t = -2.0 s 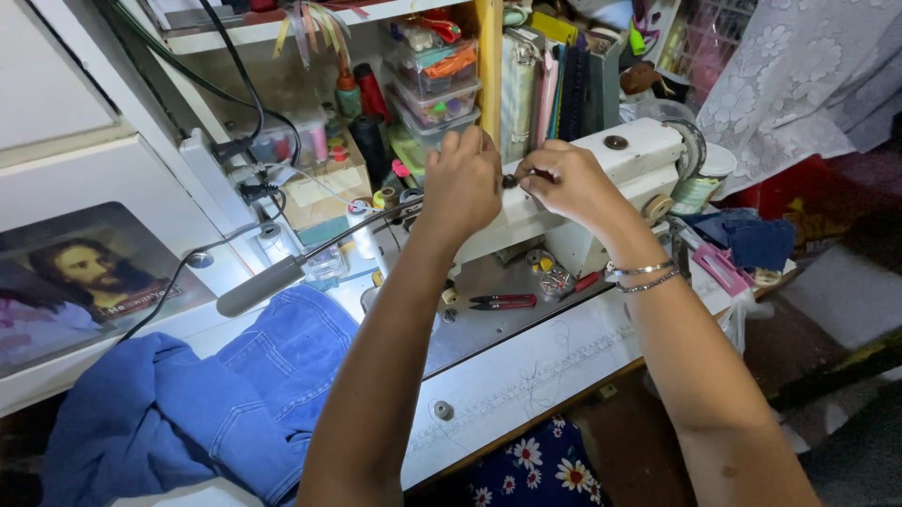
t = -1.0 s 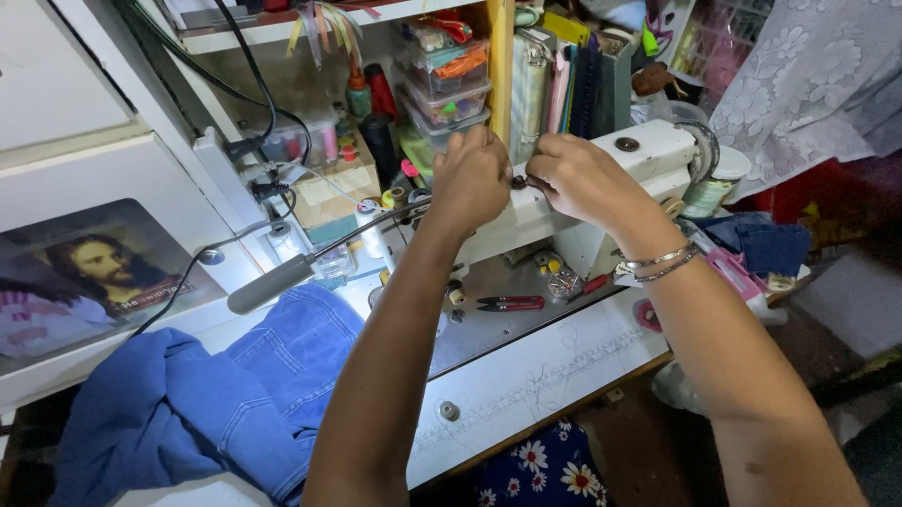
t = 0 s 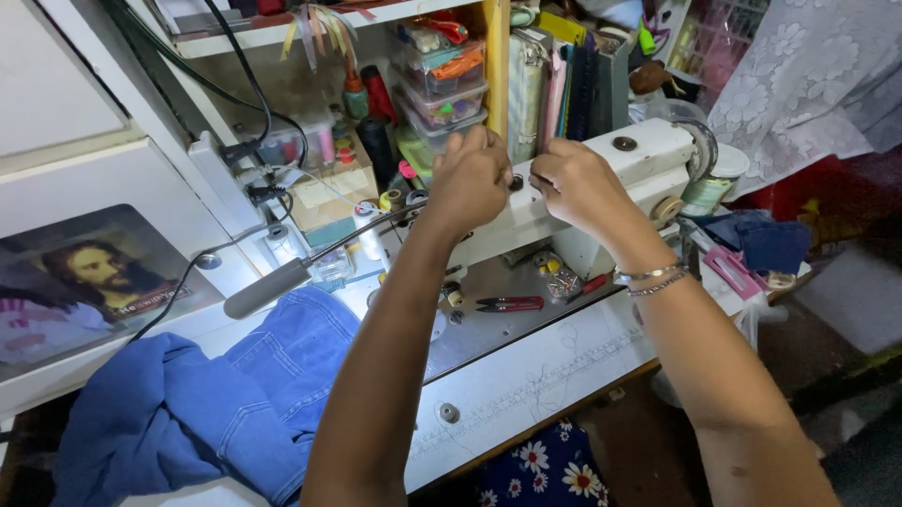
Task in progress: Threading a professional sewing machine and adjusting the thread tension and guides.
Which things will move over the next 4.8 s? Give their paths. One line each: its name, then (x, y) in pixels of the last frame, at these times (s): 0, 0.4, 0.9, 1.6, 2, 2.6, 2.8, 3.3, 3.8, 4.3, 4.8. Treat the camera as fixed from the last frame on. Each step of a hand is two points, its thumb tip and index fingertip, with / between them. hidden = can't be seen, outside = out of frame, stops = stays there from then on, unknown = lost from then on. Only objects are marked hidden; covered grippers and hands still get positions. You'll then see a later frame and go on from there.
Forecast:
thin white sewing thread: (521, 165) (522, 166) (518, 165) (513, 170) (525, 173) (528, 174) (529, 175) (529, 166) (512, 165) (524, 176) (516, 199)
left hand: (502, 177)/(507, 182) (508, 171)/(507, 175) (503, 171)/(501, 175) (501, 179)/(503, 181) (505, 190)/(512, 192) (518, 196)/(523, 202) (518, 196)/(522, 203) (521, 205)/(521, 206) (498, 168)/(501, 169) (510, 182)/(512, 183) (492, 206)/(492, 204)
right hand: (537, 181)/(538, 184) (536, 182)/(538, 183) (532, 176)/(532, 179) (523, 173)/(525, 177) (532, 173)/(536, 179) (530, 172)/(537, 179) (530, 170)/(538, 180) (528, 164)/(527, 166) (517, 161)/(525, 164) (543, 182)/(545, 192) (535, 203)/(533, 206)

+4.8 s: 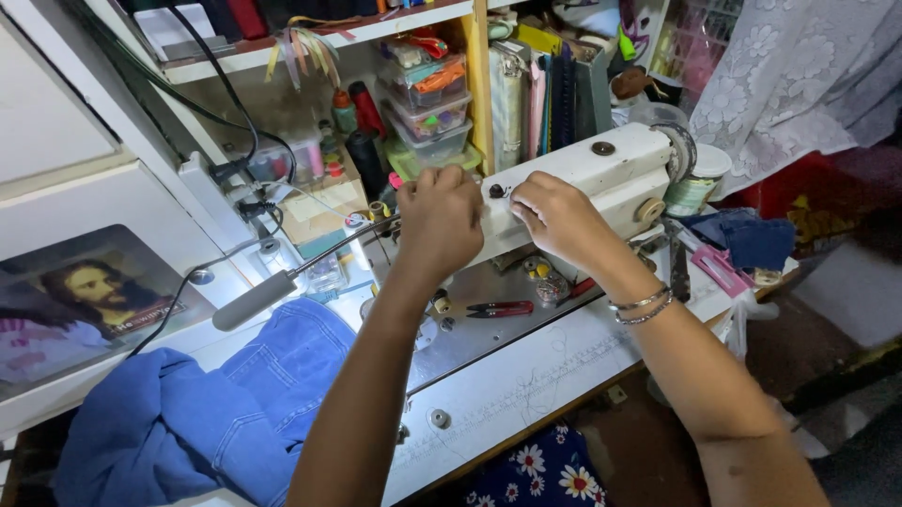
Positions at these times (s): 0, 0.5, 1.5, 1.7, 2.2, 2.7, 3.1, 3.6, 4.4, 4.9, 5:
thin white sewing thread: (498, 206) (501, 190) (497, 211) (498, 214) (496, 229) (522, 258) (514, 291) (562, 262) (636, 312) (627, 311) (609, 310)
left hand: (474, 212)/(475, 211) (471, 218)/(475, 220) (461, 231)/(482, 231) (471, 234)/(490, 237) (472, 240)/(488, 243) (487, 261)/(498, 263) (528, 261)/(514, 256) (476, 234)/(487, 228) (459, 256)/(473, 252) (467, 285)/(489, 291) (475, 303)/(491, 313)
right hand: (516, 208)/(515, 211) (512, 167)/(516, 169) (510, 199)/(509, 199) (507, 204)/(507, 203) (503, 239)/(500, 222) (563, 268)/(542, 258) (515, 311)/(492, 302) (640, 295)/(618, 286) (873, 386)/(856, 378) (825, 364)/(808, 359) (773, 343)/(756, 337)

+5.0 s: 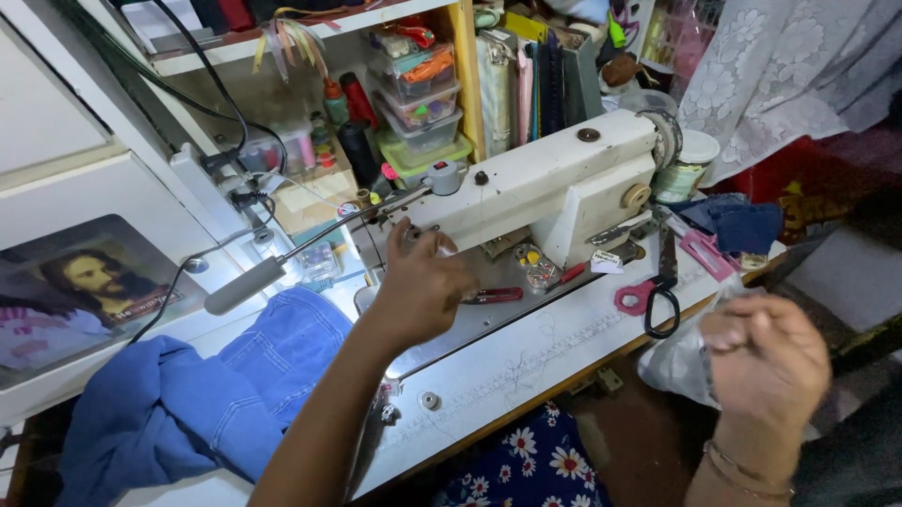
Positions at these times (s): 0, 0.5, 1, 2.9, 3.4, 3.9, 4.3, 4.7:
thin white sewing thread: (592, 292) (518, 293) (562, 297) (728, 415) (618, 342) (496, 217) (502, 188) (487, 160)
left hand: (462, 287)/(477, 297) (447, 379)/(465, 381) (442, 355)/(455, 363) unknown
right hand: (753, 321)/(735, 315) (589, 289)/(573, 282) (684, 297)/(672, 292) (736, 429)/(729, 417) (627, 355)/(617, 339) (499, 216)/(496, 208) (511, 184)/(508, 184) (497, 157)/(495, 161)

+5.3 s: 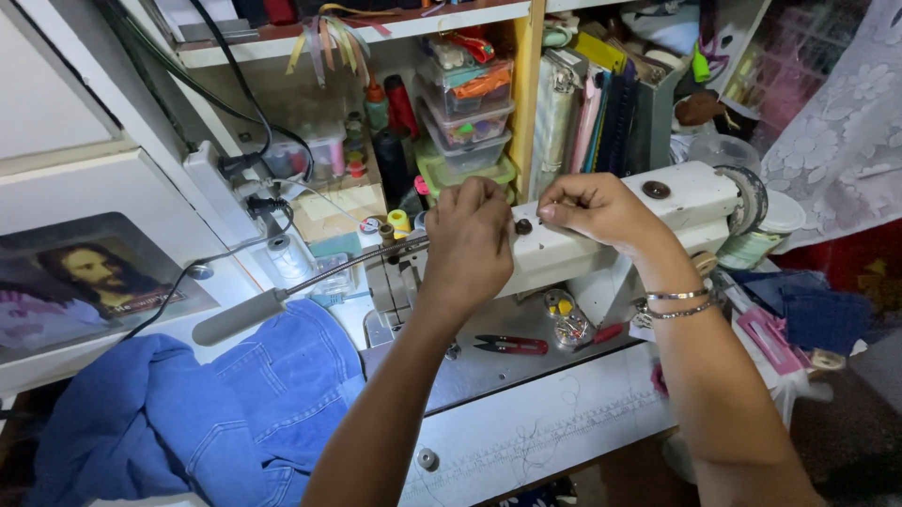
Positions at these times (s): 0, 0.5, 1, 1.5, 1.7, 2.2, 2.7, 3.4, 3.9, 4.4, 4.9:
thin white sewing thread: (527, 210) (518, 205) (514, 205) (528, 217) (538, 227) (511, 207) (509, 196) (520, 227) (552, 393) (522, 440) (475, 469)
left hand: (505, 224)/(506, 229) (500, 208)/(505, 221) (503, 209)/(507, 224) (503, 214)/(502, 224) (496, 210)/(497, 221) (481, 204)/(487, 215) (486, 207)/(491, 217) (467, 285)/(481, 294) (508, 435)/(511, 436) (504, 504)/outside (460, 463)/(463, 425)
right hand: (535, 215)/(536, 213) (531, 201)/(528, 201) (523, 200)/(520, 204) (556, 219)/(553, 221) (572, 237)/(568, 242) (540, 155)/(538, 163) (521, 144)/(527, 154) (604, 159)/(600, 175) (588, 359)/(586, 365) (536, 413)/(529, 411) (490, 489)/(488, 496)

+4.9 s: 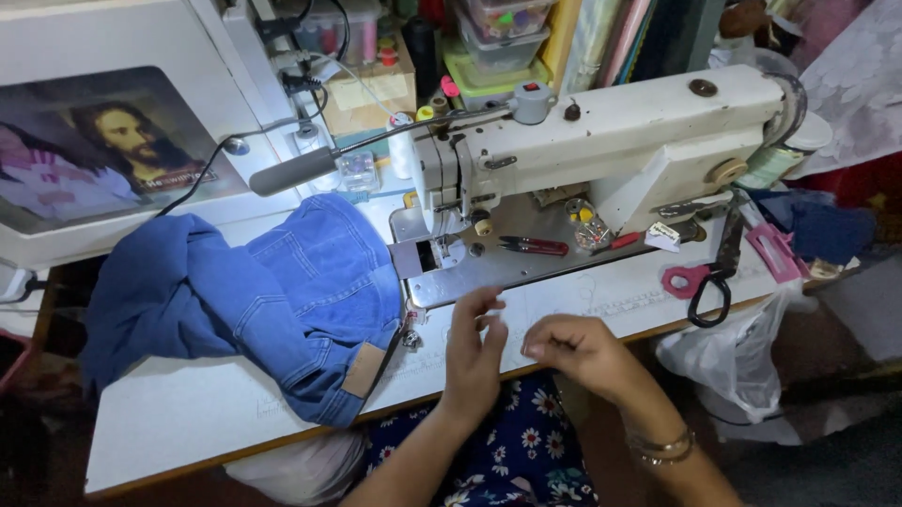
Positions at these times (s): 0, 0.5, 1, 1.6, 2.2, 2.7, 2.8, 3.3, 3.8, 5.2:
thin white sewing thread: (514, 332) (542, 336) (502, 340) (540, 353) (530, 401) (508, 469) (510, 481) (512, 473) (515, 464) (526, 348)
left hand: (504, 323)/(504, 297) (497, 334)/(505, 337) (463, 334)/(510, 340) (473, 402)/(483, 389) (409, 450)/(398, 419) (516, 496)/(513, 434) (524, 492)/(528, 446) (499, 470)/(504, 487) (473, 467)/(475, 483) (492, 322)/(500, 305)
right hand: (527, 349)/(523, 356) (577, 339)/(577, 348) (509, 337)/(510, 343) (598, 325)/(596, 329) (631, 372)/(626, 377) (513, 471)/(524, 483) (511, 473)/(518, 484) (516, 466)/(526, 478) (552, 460)/(547, 463) (556, 364)/(546, 371)

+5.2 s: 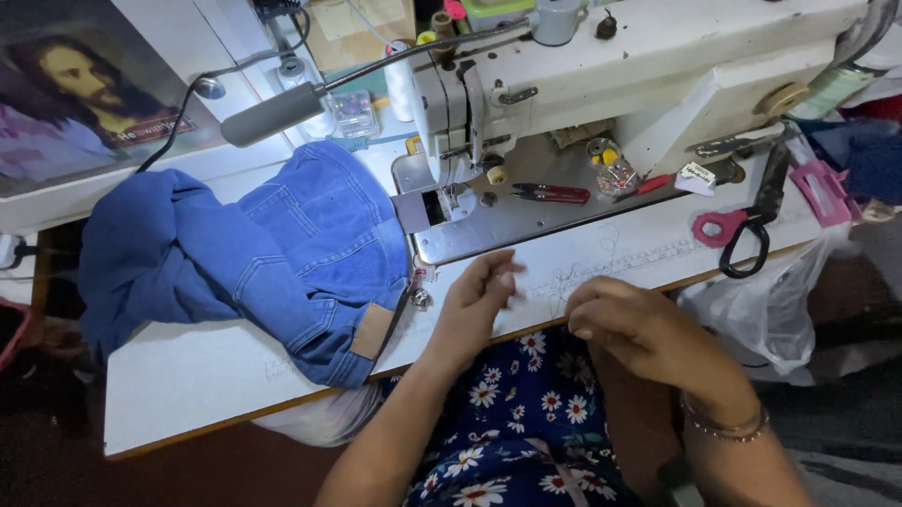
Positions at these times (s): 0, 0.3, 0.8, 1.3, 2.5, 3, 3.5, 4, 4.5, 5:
thin white sewing thread: (544, 307) (537, 327) (477, 374) (481, 363) (553, 347) (519, 321) (474, 288) (399, 320) (537, 288) (670, 250)
left hand: (506, 279)/(514, 259) (466, 358)/(483, 348) (328, 478)/(343, 451) (345, 447)/(371, 433) (506, 380)/(522, 393) (421, 326)/(441, 331) (247, 292)/(271, 294) (132, 343)/(148, 331) (405, 277)/(426, 256) (658, 165)/(680, 165)
right hand: (578, 325)/(566, 333) (593, 301)/(596, 307) (591, 290)/(591, 299) (584, 284)/(584, 292) (594, 311)/(591, 320) (600, 313)/(600, 323) (603, 313)/(596, 324) (605, 316)/(596, 323) (643, 311)/(633, 312) (683, 321)/(672, 325)

